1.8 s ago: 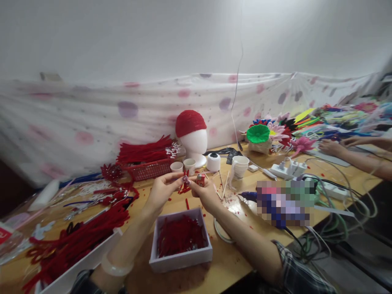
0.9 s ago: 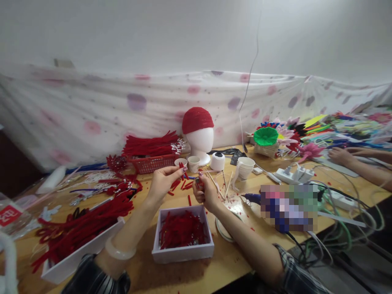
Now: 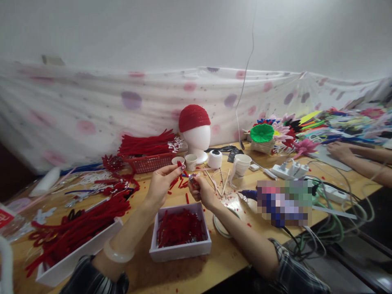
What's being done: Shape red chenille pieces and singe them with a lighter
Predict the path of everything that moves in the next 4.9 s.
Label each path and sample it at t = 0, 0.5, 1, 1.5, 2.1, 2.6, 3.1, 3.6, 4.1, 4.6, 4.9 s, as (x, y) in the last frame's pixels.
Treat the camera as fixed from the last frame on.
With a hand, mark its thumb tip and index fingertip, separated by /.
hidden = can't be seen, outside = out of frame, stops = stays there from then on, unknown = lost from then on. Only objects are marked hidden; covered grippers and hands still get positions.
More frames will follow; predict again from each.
red lighter: (194, 184) (197, 182) (191, 186) (192, 187) (208, 172) (211, 169) (207, 169) (203, 171) (211, 166) stops
short red chenille piece: (183, 169) (181, 167) (182, 169) (184, 169) (181, 189) hidden hidden hidden hidden hidden hidden
short red chenille piece: hidden hidden hidden hidden hidden hidden (183, 184) (191, 178) (188, 179) hidden hidden
left hand: (185, 168)/(181, 167) (184, 166)/(178, 165) (185, 166)/(179, 166) (187, 167)/(180, 167) (188, 188)/(183, 189) (188, 189)/(184, 192) (189, 181)/(184, 183) (193, 180)/(188, 176) (189, 186)/(191, 181) (192, 199)/(192, 197) (186, 206)/(184, 208)
right hand: (191, 177)/(194, 188) (195, 170)/(196, 186) (189, 178)/(192, 191) (190, 177)/(193, 191) (209, 162)/(206, 174) (213, 158)/(209, 169) (199, 164)/(201, 172) (191, 172)/(198, 179) (201, 163)/(208, 173) stops

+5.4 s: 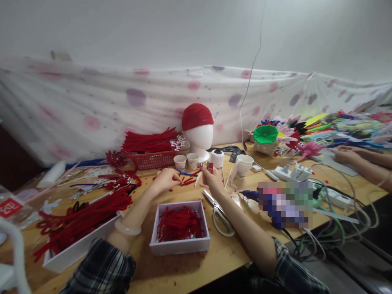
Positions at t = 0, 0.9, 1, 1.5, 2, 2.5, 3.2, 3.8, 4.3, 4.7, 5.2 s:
red lighter: (210, 168) (215, 167) (219, 163) (208, 170) (202, 177) (200, 178) (203, 177) (208, 171) (207, 172) (203, 174) (200, 179)
short red chenille piece: (180, 180) (185, 172) (184, 172) (190, 170) (187, 165) (190, 167) (190, 166) (196, 168) (196, 168) (192, 170) (189, 166)
left hand: (185, 181)/(183, 184) (186, 173)/(186, 178) (183, 172)/(183, 177) (184, 169)/(186, 173) (181, 161)/(180, 164) (184, 163)/(184, 167) (184, 163)/(183, 165) (195, 171)/(191, 174) (195, 172)/(195, 175) (198, 173)/(195, 172) (192, 164)/(187, 163)
right hand: (199, 164)/(207, 172) (202, 164)/(203, 168) (206, 160)/(209, 168) (194, 170)/(196, 174) (200, 167)/(203, 181) (197, 170)/(200, 184) (203, 164)/(200, 180) (197, 169)/(198, 172) (196, 170)/(194, 171) (191, 175)/(191, 179) (198, 170)/(199, 183)

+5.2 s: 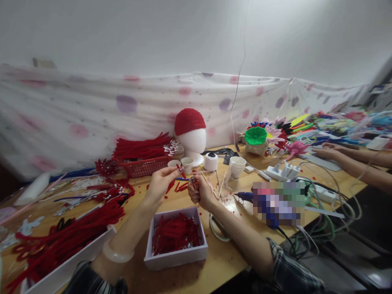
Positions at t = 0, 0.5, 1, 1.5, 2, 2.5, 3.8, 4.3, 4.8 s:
red lighter: (195, 184) (191, 188) (192, 186) (206, 173) (209, 170) (199, 174) (199, 177) (194, 180) (194, 182)
left hand: (186, 170)/(181, 169) (186, 171)/(181, 169) (187, 170)/(182, 169) (180, 201)/(180, 204) (183, 191)/(181, 192) (187, 184)/(183, 184) (179, 170)/(178, 173) (187, 172)/(182, 175) (184, 180)/(181, 180)
right hand: (192, 175)/(194, 189) (188, 178)/(191, 191) (188, 177)/(191, 191) (207, 163)/(204, 176) (208, 161)/(205, 172) (185, 179)/(190, 182) (185, 182)/(190, 186) (181, 187)/(187, 191) (180, 187)/(186, 191)

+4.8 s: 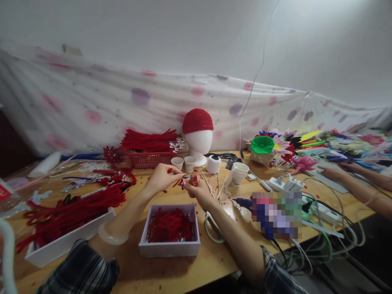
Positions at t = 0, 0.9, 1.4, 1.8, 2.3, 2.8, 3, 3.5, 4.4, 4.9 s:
red lighter: (194, 180) (190, 188) (191, 185) (197, 177) (205, 174) (201, 180) (194, 184) (192, 185) (204, 176) (200, 178)
short red chenille piece: (183, 181) (182, 171) (182, 171) (192, 174) (192, 171) (186, 171) (187, 170) (187, 170) (187, 185) hidden
left hand: (185, 176)/(182, 177) (185, 163)/(179, 166) (185, 164)/(180, 166) (186, 174)/(191, 176) (189, 183)/(193, 183) (190, 170)/(185, 169) (188, 167)/(184, 167) (188, 168)/(185, 167) (191, 184)/(188, 184) (185, 175)/(175, 180)
right hand: (181, 183)/(185, 188) (187, 177)/(189, 190) (188, 175)/(191, 190) (192, 172)/(192, 181) (193, 175)/(195, 180) (197, 169)/(193, 185) (193, 173)/(192, 188) (190, 175)/(191, 189) (207, 165)/(202, 179) (201, 166)/(197, 180)

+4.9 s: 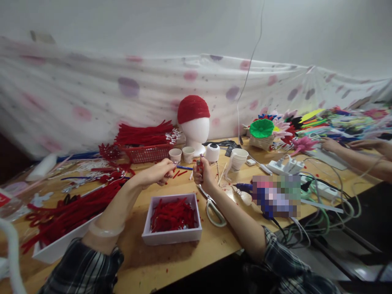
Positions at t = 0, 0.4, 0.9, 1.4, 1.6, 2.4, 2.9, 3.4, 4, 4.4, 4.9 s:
red lighter: (199, 167) (196, 169) (191, 174) (193, 173) (194, 172) (202, 165) (195, 169) (194, 173) (194, 172) (202, 166) (202, 165)
short red chenille piece: hidden (171, 159) (182, 161) (182, 161) (181, 158) (188, 163) (182, 164) (182, 160) (180, 158) (173, 194) hidden
left hand: (183, 166)/(173, 171) (179, 153)/(177, 153) (184, 155)/(182, 155) (183, 154)/(181, 152) (180, 153)/(179, 152) (191, 169)/(188, 164) (187, 163)/(183, 161) (186, 159)/(181, 157) (183, 157)/(178, 155) (174, 194)/(174, 194) (159, 183)/(161, 182)
right hand: (199, 155)/(197, 169) (194, 159)/(193, 173) (188, 166)/(185, 174) (189, 165)/(186, 174) (192, 160)/(188, 173) (188, 165)/(188, 168) (193, 161)/(190, 176) (190, 165)/(192, 178) (192, 161)/(194, 178) (201, 156)/(199, 169) (200, 156)/(199, 169)

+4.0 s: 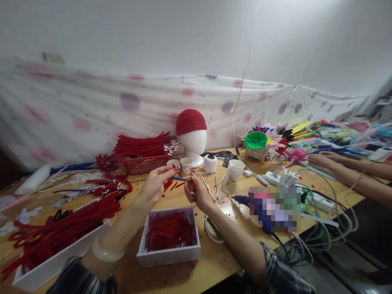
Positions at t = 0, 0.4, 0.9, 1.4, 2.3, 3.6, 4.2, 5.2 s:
red lighter: (191, 185) (199, 178) (200, 177) (194, 178) (201, 174) (192, 181) (192, 181) (187, 187)
short red chenille piece: (178, 171) (171, 208) hidden hidden hidden hidden hidden hidden
short red chenille piece: hidden hidden hidden hidden (168, 179) (175, 173) (178, 177) (178, 171)
left hand: (181, 169)/(176, 167) (171, 208)/(171, 207) (156, 196)/(157, 195) (164, 192)/(168, 191) (168, 183)/(167, 188) (177, 170)/(175, 171) (174, 171)/(177, 173) (172, 166)/(174, 167)
right hand: (189, 173)/(192, 191) (198, 168)/(197, 181) (198, 167)/(196, 181) (181, 182)/(184, 182) (188, 173)/(195, 180) (179, 180)/(179, 178) (180, 181)/(184, 186) (186, 180)/(185, 190)

